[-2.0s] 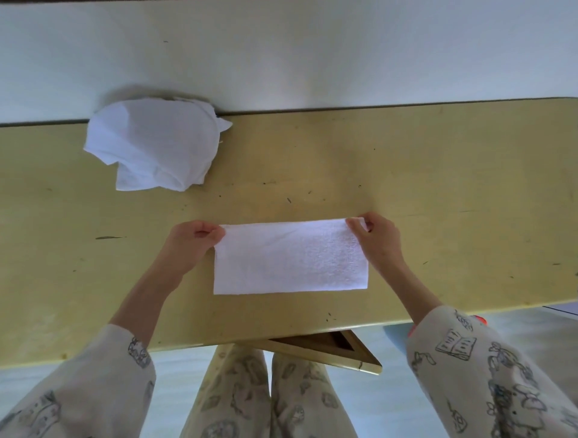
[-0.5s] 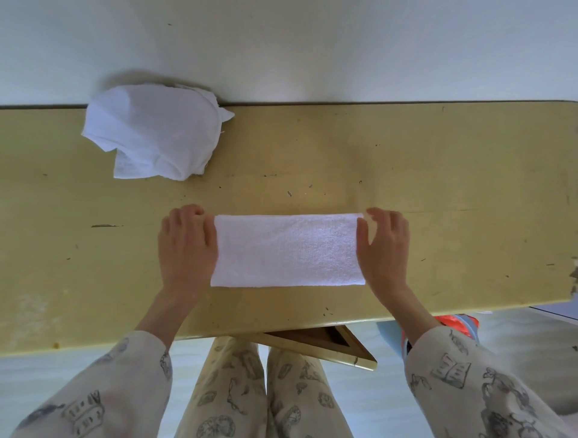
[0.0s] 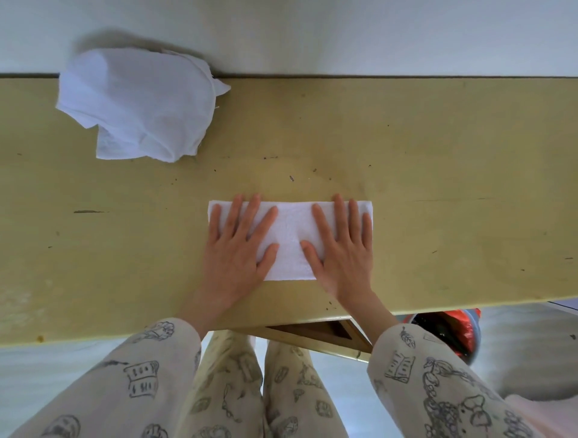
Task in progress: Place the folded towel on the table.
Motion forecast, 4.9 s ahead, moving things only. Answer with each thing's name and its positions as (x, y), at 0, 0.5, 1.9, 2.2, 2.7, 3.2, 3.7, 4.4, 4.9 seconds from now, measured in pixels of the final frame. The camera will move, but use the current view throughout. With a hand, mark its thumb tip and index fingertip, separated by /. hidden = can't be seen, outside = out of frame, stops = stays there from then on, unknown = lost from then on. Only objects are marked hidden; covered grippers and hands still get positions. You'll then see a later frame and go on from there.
white towel: (290, 240) (290, 240) (288, 240) (319, 243) (341, 238) (335, 234) stops
left hand: (270, 242)/(267, 210) (228, 224)/(227, 199) (221, 207)/(216, 209) (290, 188)/(284, 202) (342, 213)/(345, 206) (316, 240)/(320, 216) (315, 243)/(320, 212) (318, 243)/(322, 211) (327, 256)/(318, 218)
right hand: (306, 239)/(319, 205) (304, 240)/(319, 204) (307, 234)/(322, 203) (362, 228)/(349, 224) (362, 215)/(355, 233) (371, 225)/(372, 230) (373, 221)/(374, 223) (441, 207)/(427, 207) (375, 226)/(371, 212)

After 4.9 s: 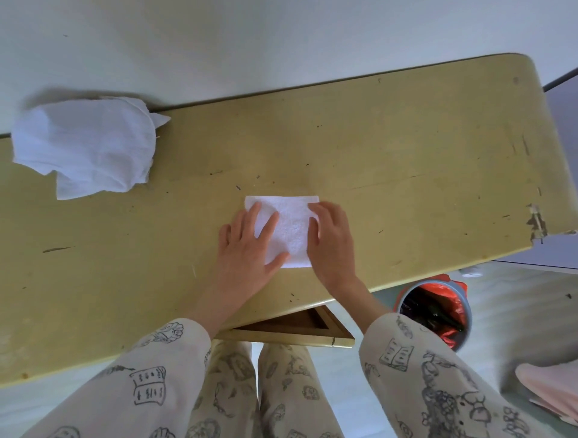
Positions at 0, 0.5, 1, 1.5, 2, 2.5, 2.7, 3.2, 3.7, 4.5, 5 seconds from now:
white towel: (284, 231) (279, 231) (282, 235) (272, 275) (261, 290) (258, 282) (215, 296) outside hidden hidden hidden
left hand: (281, 252)/(269, 219) (270, 240)/(261, 204) (269, 245)/(261, 213) (250, 284)/(250, 254) (235, 302)/(237, 270) (194, 287)/(195, 262) (126, 354)/(123, 324) outside unknown
right hand: (315, 217)/(311, 205) (285, 227)/(298, 201) (305, 228)/(314, 201) (290, 243)/(310, 238) (274, 258)/(289, 251) (261, 253)/(271, 263) (201, 278)/(212, 279) outside unknown

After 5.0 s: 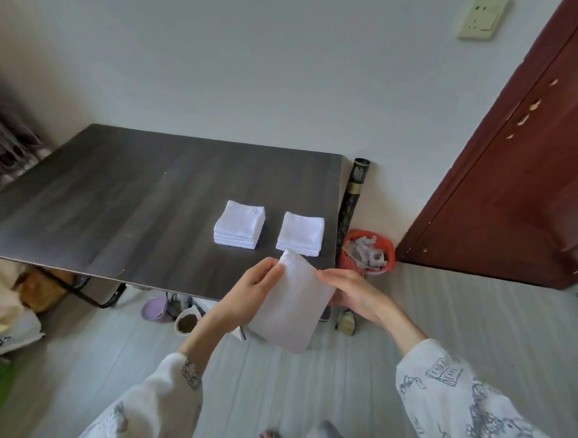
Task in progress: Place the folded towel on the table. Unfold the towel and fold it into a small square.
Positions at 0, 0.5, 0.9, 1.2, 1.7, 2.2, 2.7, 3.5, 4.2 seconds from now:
white towel: (291, 303) (297, 224) (302, 220) (301, 226) (301, 227) (301, 225) (302, 219) hidden hidden
left hand: (282, 264)/(285, 280) (280, 203)/(284, 214) (287, 210)/(289, 217) (287, 215)/(287, 222) (287, 217)/(287, 222) (287, 215)/(284, 221) (295, 215)/(297, 214) outside unknown
right hand: (314, 272)/(306, 282) (316, 216)/(309, 219) (319, 211)/(316, 217) (319, 217)/(319, 224) (320, 218)/(322, 226) (321, 218)/(323, 227) (345, 236)/(346, 240) outside unknown

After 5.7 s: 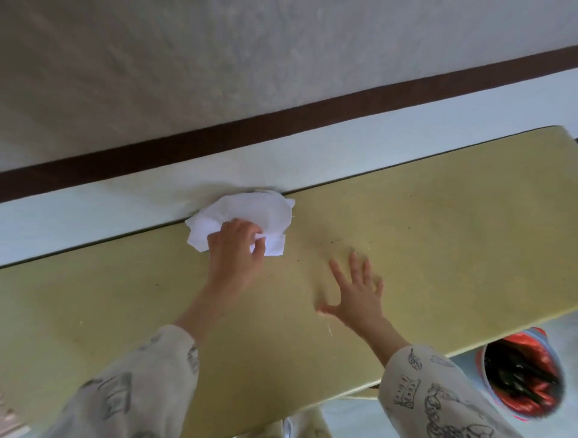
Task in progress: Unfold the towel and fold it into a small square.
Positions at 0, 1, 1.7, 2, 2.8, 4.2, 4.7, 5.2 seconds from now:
white towel: (244, 219) (348, 350) (409, 248) (405, 271) (374, 313) (365, 307) stops
left hand: (260, 241)/(257, 238) (278, 309)/(293, 291) (284, 233)/(300, 212) (325, 305)/(332, 294) (306, 308)/(311, 322) (294, 297)/(301, 311) (290, 306)/(278, 307) (331, 316)/(317, 292)
right hand: (317, 306)/(332, 256) (360, 317)/(363, 325) (479, 181)/(464, 179) (464, 263)/(459, 258) (419, 272)/(411, 265) (407, 257)/(409, 260) (412, 254)/(418, 246) (385, 296)/(380, 267)

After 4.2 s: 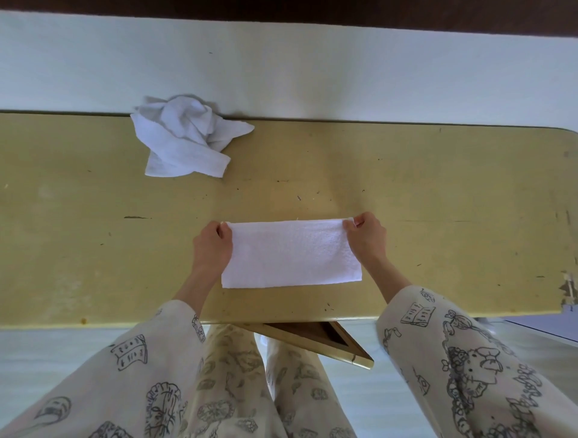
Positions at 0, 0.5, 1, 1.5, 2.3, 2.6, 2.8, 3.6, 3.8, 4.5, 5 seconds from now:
white towel: (291, 254) (288, 253) (288, 253) (288, 253) (287, 252) (287, 252) (304, 254) (325, 250) (323, 250) (321, 251) (317, 250)
left hand: (220, 222)/(224, 238) (208, 225)/(199, 226) (254, 252)/(251, 227) (241, 236)/(225, 216) (245, 241)/(230, 241) (236, 232)/(230, 235) (275, 228)/(273, 230) (312, 248)/(319, 241) (302, 258)/(311, 245) (306, 257)/(308, 234) (309, 262)/(307, 231)
right hand: (350, 218)/(352, 223) (351, 213)/(363, 209) (314, 249)/(321, 222) (311, 248)/(323, 222) (309, 251)/(323, 222) (316, 244)/(331, 216) (349, 246)/(340, 241) (348, 243)/(344, 245) (353, 243)/(347, 245) (337, 245)/(340, 225) (327, 249)/(339, 226)

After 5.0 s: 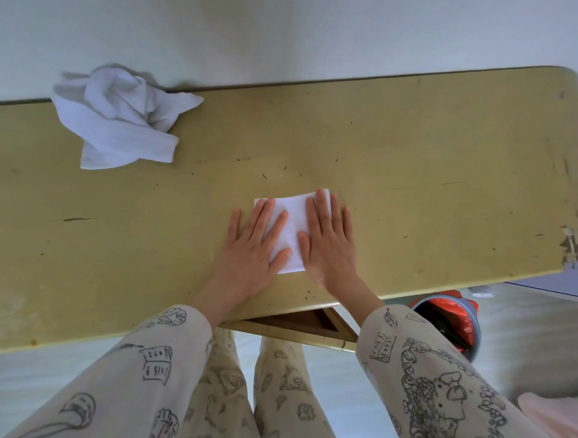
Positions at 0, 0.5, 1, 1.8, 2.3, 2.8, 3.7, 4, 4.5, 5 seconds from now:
white towel: (292, 232) (302, 276) (310, 293) (187, 337) outside hidden hidden hidden hidden outside
left hand: (284, 247)/(278, 213) (287, 292)/(288, 254) (293, 309)/(299, 272) (111, 407)/(123, 348) unknown
right hand: (303, 230)/(315, 203) (334, 266)/(344, 264) (331, 265)/(346, 266) (179, 322)/(192, 314) unknown

